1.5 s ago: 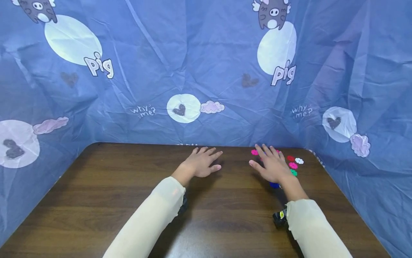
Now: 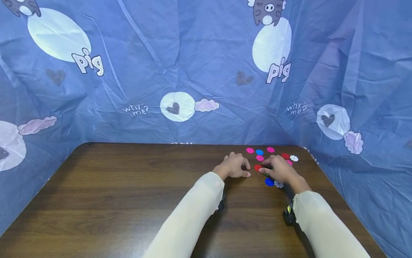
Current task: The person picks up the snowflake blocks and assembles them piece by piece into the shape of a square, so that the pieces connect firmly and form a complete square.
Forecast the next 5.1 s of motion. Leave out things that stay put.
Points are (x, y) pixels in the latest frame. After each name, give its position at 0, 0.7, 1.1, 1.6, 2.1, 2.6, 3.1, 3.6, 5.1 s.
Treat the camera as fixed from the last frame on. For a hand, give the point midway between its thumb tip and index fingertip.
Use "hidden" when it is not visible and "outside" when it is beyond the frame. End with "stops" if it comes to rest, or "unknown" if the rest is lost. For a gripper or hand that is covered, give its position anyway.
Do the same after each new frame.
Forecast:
brown snowflake block: hidden (249, 172) (251, 174) (246, 171) (229, 164) (222, 159) (213, 157) (211, 156) (211, 160)
red snowflake block: (257, 168) (258, 167) (257, 166) (258, 166) (258, 168) (241, 159) (226, 156) (219, 156) (216, 157)
left hand: (245, 171) (245, 171) (245, 171) (241, 167) (229, 163) (218, 157) (210, 154) (207, 154) (209, 157)
right hand: (256, 165) (253, 164) (253, 165) (253, 165) (254, 164) (238, 156) (223, 154) (217, 154) (215, 156)

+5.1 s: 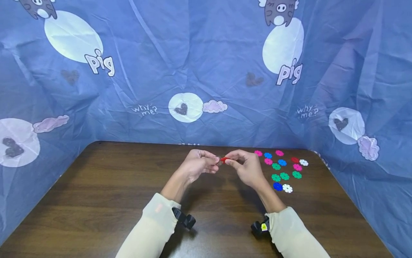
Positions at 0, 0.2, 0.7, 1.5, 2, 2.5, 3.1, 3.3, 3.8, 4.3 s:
green snowflake block: (285, 176) (285, 176) (285, 176) (285, 176) (285, 176) (286, 175) (270, 165) (261, 163) (243, 162) (232, 160)
right hand: (222, 158) (222, 158) (235, 157) (275, 163) (277, 173) (279, 174) (265, 161) (256, 159) (239, 156) (229, 154)

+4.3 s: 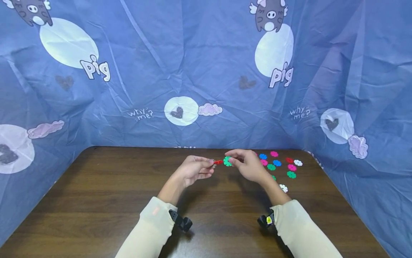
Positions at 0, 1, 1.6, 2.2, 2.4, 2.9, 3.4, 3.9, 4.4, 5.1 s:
brown snowflake block: (214, 166) hidden hidden hidden hidden (214, 173) (208, 178) stops
red snowflake block: (218, 163) (216, 163) (215, 168) (213, 167) (214, 164) (217, 168) (211, 172) (210, 172) stops
green snowflake block: (227, 161) (224, 163) (222, 166) (219, 166) (221, 163) (221, 162) (216, 166) stops
right hand: (225, 156) (222, 157) (219, 160) (218, 160) (220, 158) (221, 157) (217, 162) (236, 161) (273, 160) (286, 171)

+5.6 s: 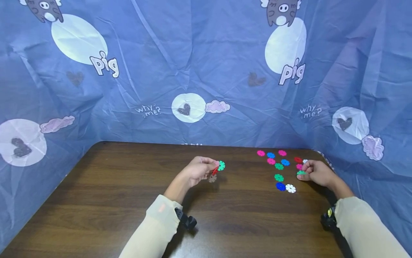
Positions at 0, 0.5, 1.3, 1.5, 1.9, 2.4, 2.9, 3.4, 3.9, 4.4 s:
brown snowflake block: (212, 178) (214, 179) (215, 180) (215, 180) (214, 180) (213, 180) (215, 179) (221, 178) (222, 180) (219, 182)
red snowflake block: (215, 171) (218, 173) (218, 174) (219, 173) (218, 174) (216, 175) (218, 174) (222, 171) (223, 173) (221, 176)
green snowflake block: (301, 173) (272, 160) (233, 162) (230, 164) (229, 164) (227, 166) (227, 164) (224, 156) (225, 158) (224, 160)
right hand: (293, 172) (267, 158) (230, 159) (228, 160) (227, 161) (225, 163) (225, 160) (225, 161) (225, 164) (244, 163)

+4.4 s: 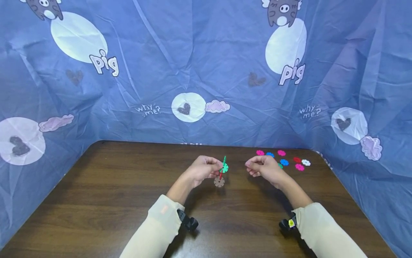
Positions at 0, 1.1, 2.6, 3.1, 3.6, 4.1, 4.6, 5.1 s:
brown snowflake block: (219, 182) (218, 182) (215, 184) (216, 183) (218, 183) (219, 182) (225, 185) (225, 188)
green snowflake block: hidden (278, 176) (233, 161) (231, 160) (231, 159) (229, 156) (229, 158) (225, 160)
right hand: (243, 163) (274, 172) (231, 155) (228, 154) (228, 152) (229, 153) stops

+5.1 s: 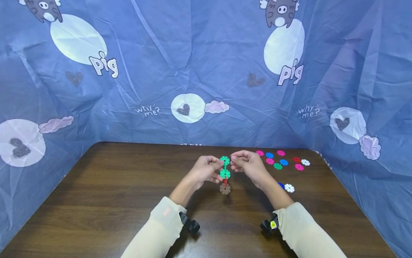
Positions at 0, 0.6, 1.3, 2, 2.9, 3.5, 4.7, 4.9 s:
brown snowflake block: (225, 188) (219, 187) (216, 187) (217, 189) (220, 189) (220, 190) (215, 185) (215, 186)
red snowflake block: (225, 181) (220, 180) (218, 180) (218, 181) (220, 183) (221, 183) (216, 179) (215, 179)
green snowflake block: (225, 174) (221, 173) (219, 173) (221, 174) (221, 176) (222, 176) (216, 172) (216, 172)
green snowflake block: (225, 167) (221, 165) (220, 166) (222, 167) (223, 169) (223, 170) (217, 165) (216, 166)
white snowflake block: (289, 188) (289, 188) (290, 186) (251, 163) (233, 165) (232, 165) (223, 159) (224, 160)
right hand: (229, 156) (276, 169) (285, 184) (247, 163) (229, 163) (228, 164) (252, 170) (266, 175)

